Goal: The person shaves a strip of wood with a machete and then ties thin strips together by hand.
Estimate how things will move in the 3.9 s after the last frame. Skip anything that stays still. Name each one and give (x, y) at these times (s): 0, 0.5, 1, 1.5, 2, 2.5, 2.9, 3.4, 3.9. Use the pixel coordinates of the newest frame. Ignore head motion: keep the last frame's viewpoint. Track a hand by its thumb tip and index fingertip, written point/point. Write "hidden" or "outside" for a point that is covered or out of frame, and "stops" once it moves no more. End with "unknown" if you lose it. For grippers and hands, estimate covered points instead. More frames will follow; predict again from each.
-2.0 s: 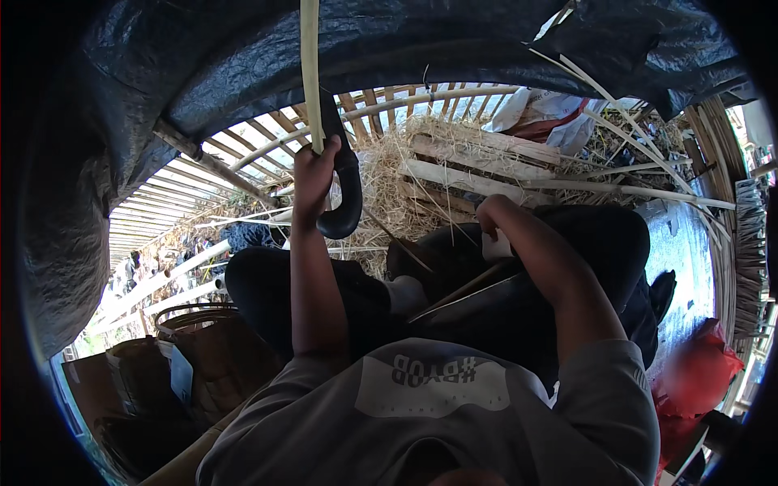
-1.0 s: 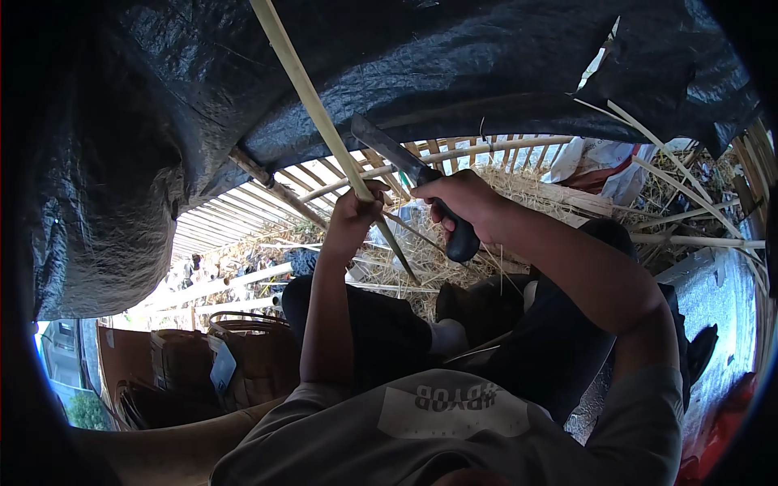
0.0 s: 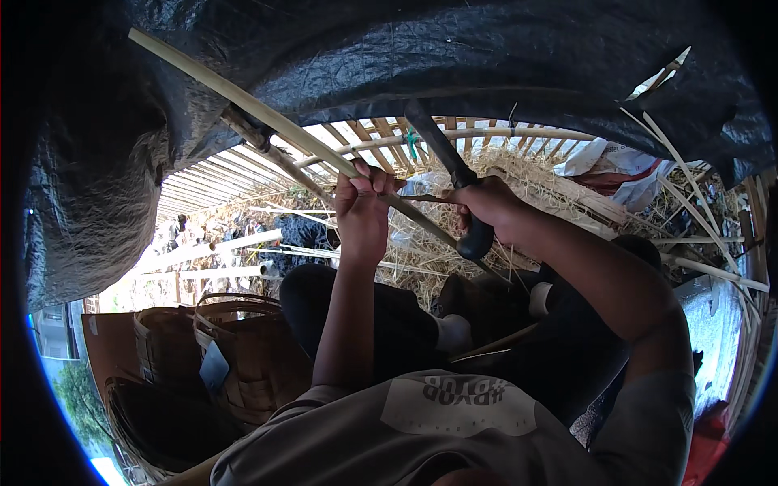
machete with black handle: (452, 164) (454, 156) (491, 151) (500, 194) (480, 186) (512, 186) (488, 186) (551, 179) (562, 198)
long bamboo strip: (344, 166) (335, 180) (313, 199) (309, 180) (353, 185) (352, 180) (347, 199) (345, 198) (392, 188)
left hand: (368, 176)/(367, 173) (379, 191)/(361, 185) (291, 193)/(268, 189) (321, 177)/(325, 171) (378, 184)/(370, 177) (402, 183)/(392, 182) (335, 197)/(358, 192) (267, 207)/(293, 203) (296, 204)/(318, 216)
right hand: (443, 193)/(459, 205) (465, 203)/(454, 197) (495, 191)/(507, 193) (496, 217)/(509, 222) (467, 199)/(477, 219) (502, 188)/(506, 217) (475, 203)/(485, 226) (533, 169)/(537, 183) (572, 163)/(570, 170)

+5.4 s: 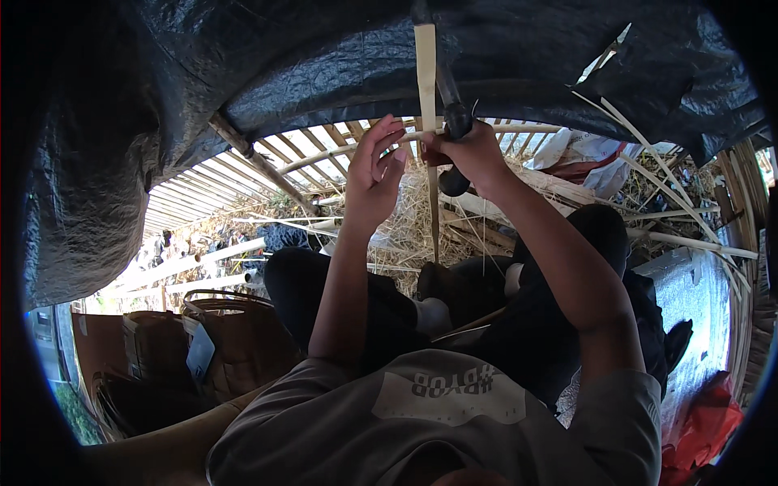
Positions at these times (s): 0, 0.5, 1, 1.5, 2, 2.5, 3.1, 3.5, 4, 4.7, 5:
machete with black handle: (450, 103) (427, 136) (460, 91) (462, 93) (386, 142) (376, 161) (367, 159) (375, 154) (374, 171) (376, 172) (379, 161)
long bamboo strip: (429, 143) (415, 160) (332, 178) (357, 205) (363, 175) (372, 175) (374, 176) (371, 187) (372, 194) (374, 200) (375, 191)
left hand: (403, 151)/(393, 122) (423, 159)/(419, 141) (315, 160)/(333, 162) (361, 176)/(363, 198) (373, 161)/(380, 184) (380, 162)/(386, 181) (385, 167)/(389, 178) (360, 192)/(361, 168) (348, 78)/(329, 55) (359, 86)/(335, 63) (364, 65)/(346, 39)
right hand: (427, 137)/(430, 136) (419, 178)/(428, 173) (477, 130)/(493, 145) (468, 105)/(479, 128) (416, 159)/(447, 195) (398, 185)/(427, 210) (386, 178)/(410, 205) (391, 179)/(421, 209) (383, 191)/(410, 210) (382, 190)/(414, 205) (389, 179)/(416, 202)

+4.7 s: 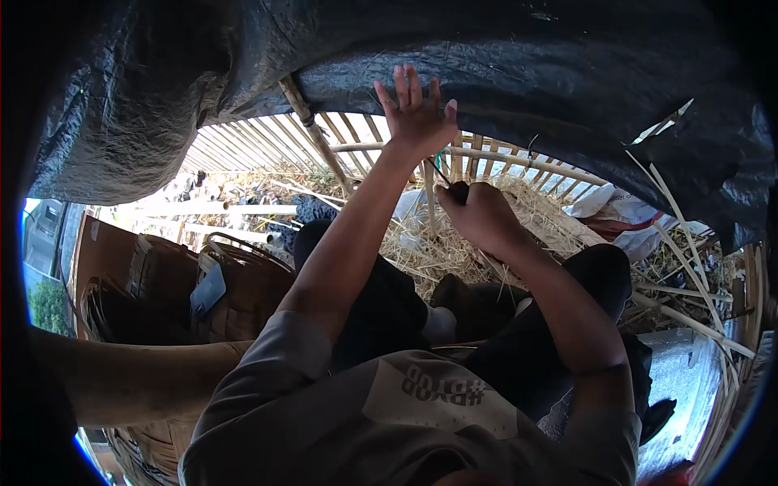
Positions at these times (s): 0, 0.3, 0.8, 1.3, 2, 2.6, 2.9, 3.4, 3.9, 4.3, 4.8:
machete with black handle: (439, 173) (445, 163) (447, 162) (455, 152) (457, 137) (450, 140) (452, 139) (449, 142) (452, 142) (450, 143) (464, 106)
long bamboo strip: (430, 197) (433, 189) (447, 206) (454, 198) (443, 186) (441, 169) stops
left hand: (445, 90)/(428, 62) (456, 74)/(444, 44) (448, 79)/(438, 50) (436, 222)/(428, 180) (448, 195)/(446, 198) (447, 172)/(447, 168) (443, 171)/(446, 174) stops
right hand: (440, 189)/(464, 213) (450, 182)/(467, 210) (451, 180)/(478, 208) (461, 166)/(474, 201) (472, 165)/(487, 200) (466, 173)/(482, 206) (470, 168)/(475, 202) (458, 168)/(467, 199) (462, 168)/(473, 196) (461, 170)/(475, 196) (472, 141)/(482, 175)

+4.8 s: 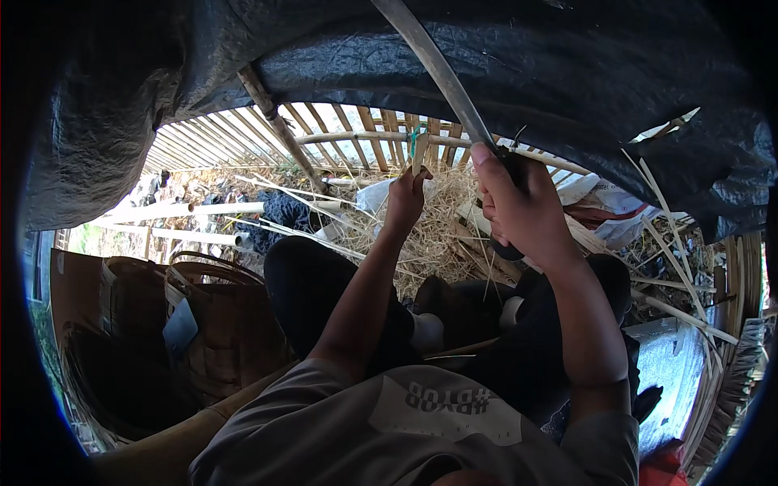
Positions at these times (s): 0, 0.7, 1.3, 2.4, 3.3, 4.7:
machete with black handle: (462, 107) (469, 100) (448, 111) (426, 137) (424, 135) (449, 101)
right hand: (473, 154)/(481, 193) (477, 139)/(492, 183) (456, 160)/(459, 194) (444, 178)/(460, 203) (446, 173)/(463, 205) (458, 145)/(470, 181)

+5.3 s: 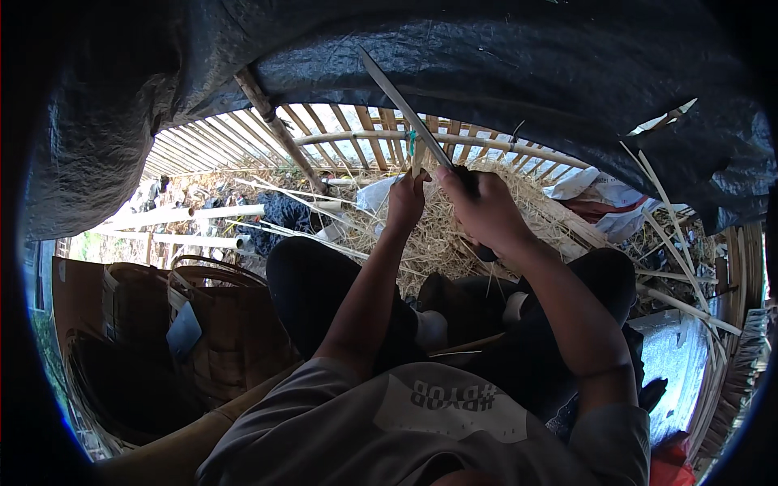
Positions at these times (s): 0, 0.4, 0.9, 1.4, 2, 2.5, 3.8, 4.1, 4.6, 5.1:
machete with black handle: (428, 140) (426, 142) (424, 130) (428, 129) (425, 120) (448, 96) (448, 131) (454, 130) (450, 132) (472, 139)
long bamboo strip: (417, 165) (413, 173) (410, 168) (413, 166) (415, 164) (415, 161) (422, 163) (428, 164) (422, 163) (450, 187)
left hand: (422, 175)/(423, 177) (421, 183)/(421, 189) (419, 167)/(420, 180) (418, 166)/(421, 180) (421, 166)/(422, 179) (422, 165)/(420, 183) (427, 164)/(425, 182) (432, 166)/(429, 183) (427, 164)/(425, 181) (453, 186)/(447, 198)
right hand: (442, 172)/(455, 200) (438, 171)/(452, 199) (436, 161)/(445, 188) (441, 159)/(454, 189) (437, 168)/(445, 194) (465, 121)/(477, 168) (459, 157)/(473, 194) (463, 154)/(474, 192) (461, 157)/(473, 196) (473, 154)/(484, 195)

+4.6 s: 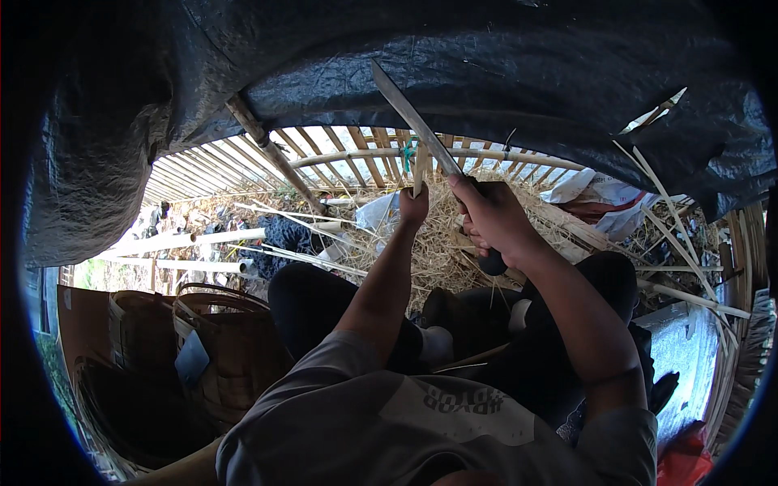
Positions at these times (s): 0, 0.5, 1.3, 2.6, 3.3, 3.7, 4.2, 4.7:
machete with black handle: (440, 152) (462, 157) (450, 159) stops
long bamboo strip: (418, 180) (447, 202) (429, 183) (427, 182) (428, 182) (425, 181) stops
left hand: (423, 181)/(422, 198) (450, 201)/(445, 214) (432, 185)/(431, 201) (431, 184)/(430, 199) (430, 184)/(430, 199) (429, 183)/(429, 198) stops

